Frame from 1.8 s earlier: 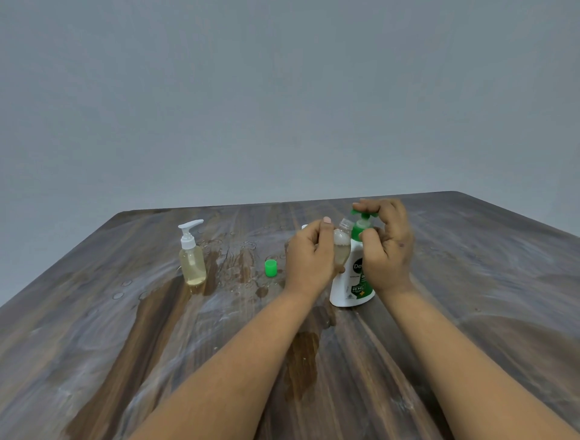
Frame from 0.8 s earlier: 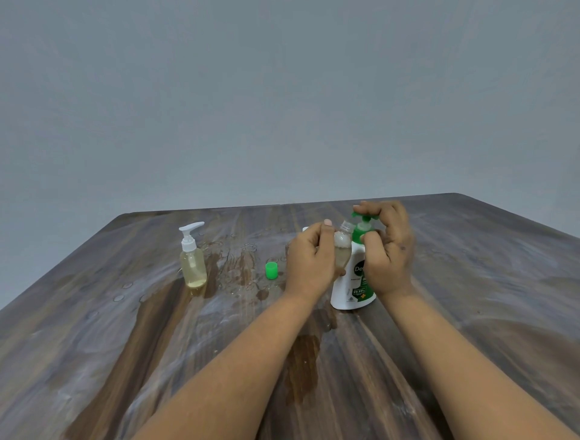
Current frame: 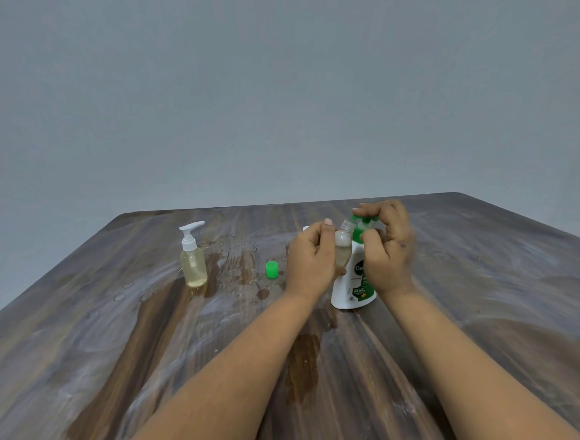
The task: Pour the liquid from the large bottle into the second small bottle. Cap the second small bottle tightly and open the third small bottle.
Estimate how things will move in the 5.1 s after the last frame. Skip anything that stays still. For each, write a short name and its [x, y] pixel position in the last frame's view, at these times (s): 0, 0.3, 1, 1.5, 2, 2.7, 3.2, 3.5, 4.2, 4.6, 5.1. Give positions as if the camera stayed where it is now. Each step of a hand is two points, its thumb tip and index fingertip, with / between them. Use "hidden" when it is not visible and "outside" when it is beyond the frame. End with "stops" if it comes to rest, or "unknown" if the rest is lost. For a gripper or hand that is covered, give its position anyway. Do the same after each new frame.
small clear bottle of yellowish liquid: [342, 249] [342, 249] [342, 249] [342, 248] [342, 249] [343, 249] [341, 247] [319, 238] [249, 254] stops
green screw cap: [272, 269] [272, 269] [272, 269] [272, 269] [272, 269] [272, 269] [272, 269] [272, 269] [272, 269] [269, 268] [253, 219]
large white Dettol pump bottle: [354, 276] [354, 275] [354, 276] [354, 276] [354, 276] [354, 275] [353, 274] [352, 274] [353, 260] stops
left hand: [324, 218]/[331, 245] [323, 218]/[330, 246] [323, 218]/[331, 246] [322, 219]/[332, 246] [323, 218]/[331, 246] [327, 221]/[333, 251] [346, 220]/[344, 239] [344, 229]/[329, 227] [260, 246]/[252, 247] [258, 260]/[249, 249] [258, 259]/[251, 244]
right hand: [370, 231]/[356, 214] [371, 229]/[355, 216] [370, 233]/[357, 209] [370, 232]/[357, 210] [370, 232]/[357, 212] [369, 232]/[356, 214] [368, 232]/[358, 205] [360, 238]/[356, 205] [275, 264]/[272, 253] [269, 265]/[267, 266] [245, 220]/[247, 214]

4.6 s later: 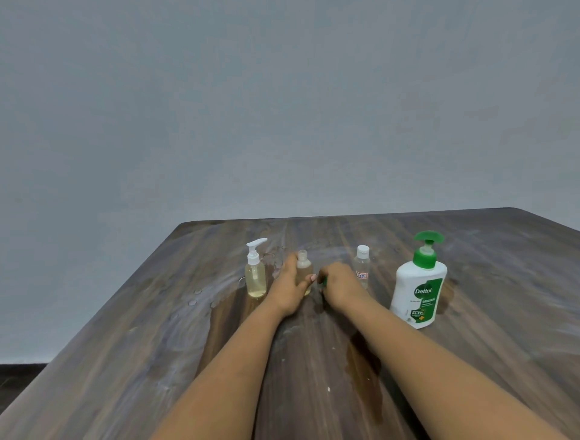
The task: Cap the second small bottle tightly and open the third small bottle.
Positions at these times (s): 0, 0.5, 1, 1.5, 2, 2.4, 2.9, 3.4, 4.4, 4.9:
green screw cap: [323, 284] [313, 239] [302, 251] stops
small clear bottle with white cap: [362, 268] [362, 268] [362, 268] [362, 268] [362, 268] [362, 268] [362, 268] [362, 268] [342, 287] [339, 286]
left hand: [314, 276]/[304, 265] [314, 275]/[307, 259] [313, 276]/[305, 256] [312, 278]/[303, 256] [314, 276]/[302, 250] [313, 278]/[304, 258] [311, 277]/[308, 260] [311, 279]/[305, 263] [353, 299]/[341, 285] [349, 298]/[341, 282]
right hand: [324, 281]/[321, 281] [306, 240]/[306, 233] [302, 254]/[294, 246] [285, 253]/[313, 254] [288, 249]/[315, 254] [298, 253]/[303, 247] [303, 256]/[295, 248] [297, 258]/[302, 237] [334, 264]/[339, 261] [339, 267]/[336, 264]

